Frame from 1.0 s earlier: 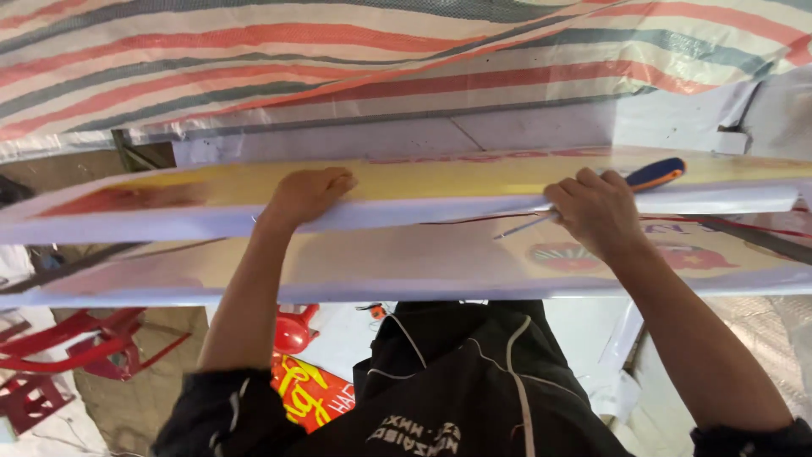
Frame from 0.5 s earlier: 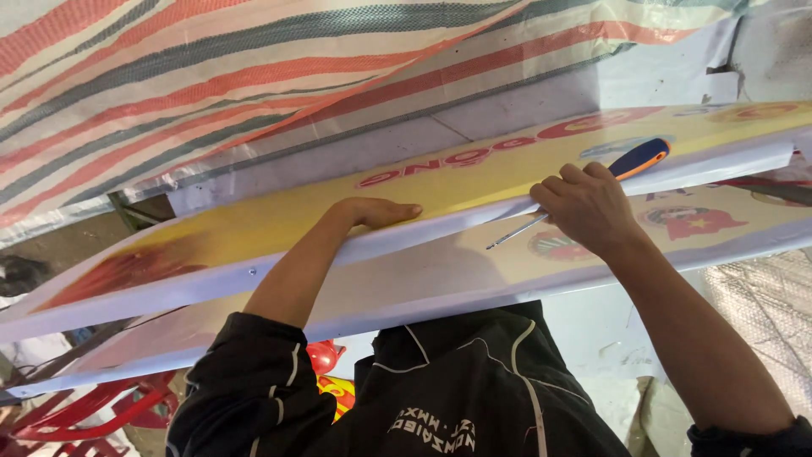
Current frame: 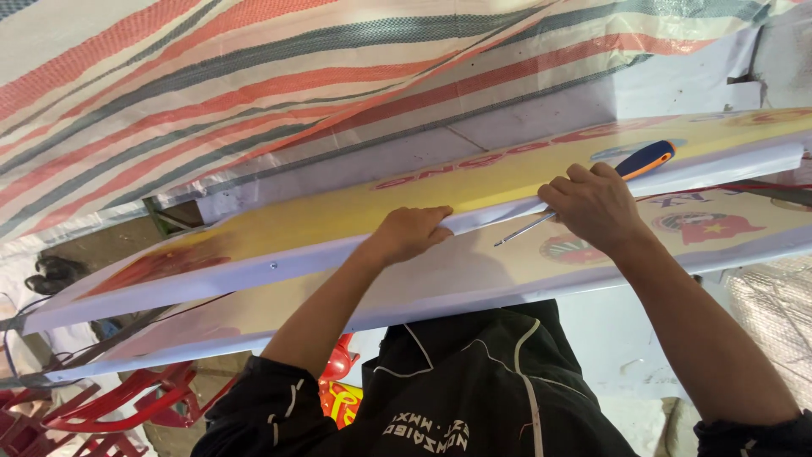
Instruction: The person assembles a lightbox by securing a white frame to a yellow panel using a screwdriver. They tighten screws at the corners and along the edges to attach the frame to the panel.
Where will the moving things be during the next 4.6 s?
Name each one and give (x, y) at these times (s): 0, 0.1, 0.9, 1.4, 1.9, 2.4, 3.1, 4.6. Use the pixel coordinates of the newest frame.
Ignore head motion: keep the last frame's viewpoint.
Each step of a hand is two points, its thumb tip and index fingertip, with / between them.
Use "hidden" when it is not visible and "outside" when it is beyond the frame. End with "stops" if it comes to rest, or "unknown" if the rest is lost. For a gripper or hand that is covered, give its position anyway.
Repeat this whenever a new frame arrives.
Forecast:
blue and orange screwdriver: (599, 189) (598, 189) (607, 233) (603, 383) (591, 358) (550, 229) (548, 215) (532, 213)
long yellow lightbox sign with white edges: (419, 248) (419, 247) (441, 261) (444, 260) (463, 262) (449, 271) (412, 291) (397, 278)
left hand: (447, 233)/(451, 212) (445, 234)/(447, 209) (438, 227)/(436, 208) (450, 226)/(435, 216) (442, 231)/(431, 216) (449, 230)/(433, 217) (406, 338)/(402, 321) (313, 258)/(335, 258)
right hand: (552, 200)/(559, 199) (554, 207)/(558, 200) (553, 234)/(559, 213) (596, 361)/(595, 377) (584, 343)/(579, 327) (503, 236)/(507, 210) (489, 222)/(521, 204) (486, 212)/(485, 190)

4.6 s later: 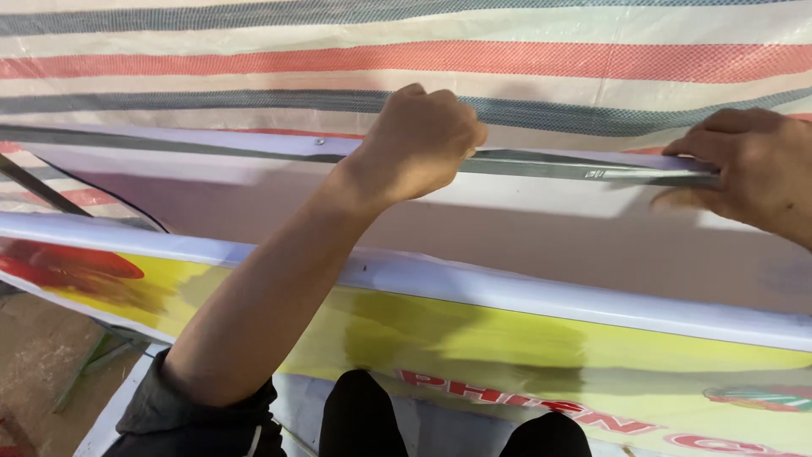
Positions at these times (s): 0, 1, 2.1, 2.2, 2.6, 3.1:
blue and orange screwdriver: (749, 175) (743, 157) (767, 158) (769, 160) (779, 152) (782, 153)
long yellow lightbox sign with white edges: (488, 273) (490, 273) (508, 265) (507, 264) (511, 261) (515, 267)
left hand: (420, 141)/(445, 158) (542, 141)/(522, 156) (552, 143)/(561, 148) (550, 141)/(563, 158) (559, 154)/(556, 175) (576, 181)/(560, 194)
right hand: (659, 189)/(666, 152) (677, 137)/(705, 155) (724, 130)/(739, 170) (717, 137)/(739, 169) (680, 178)/(756, 163) (687, 167)/(698, 155)

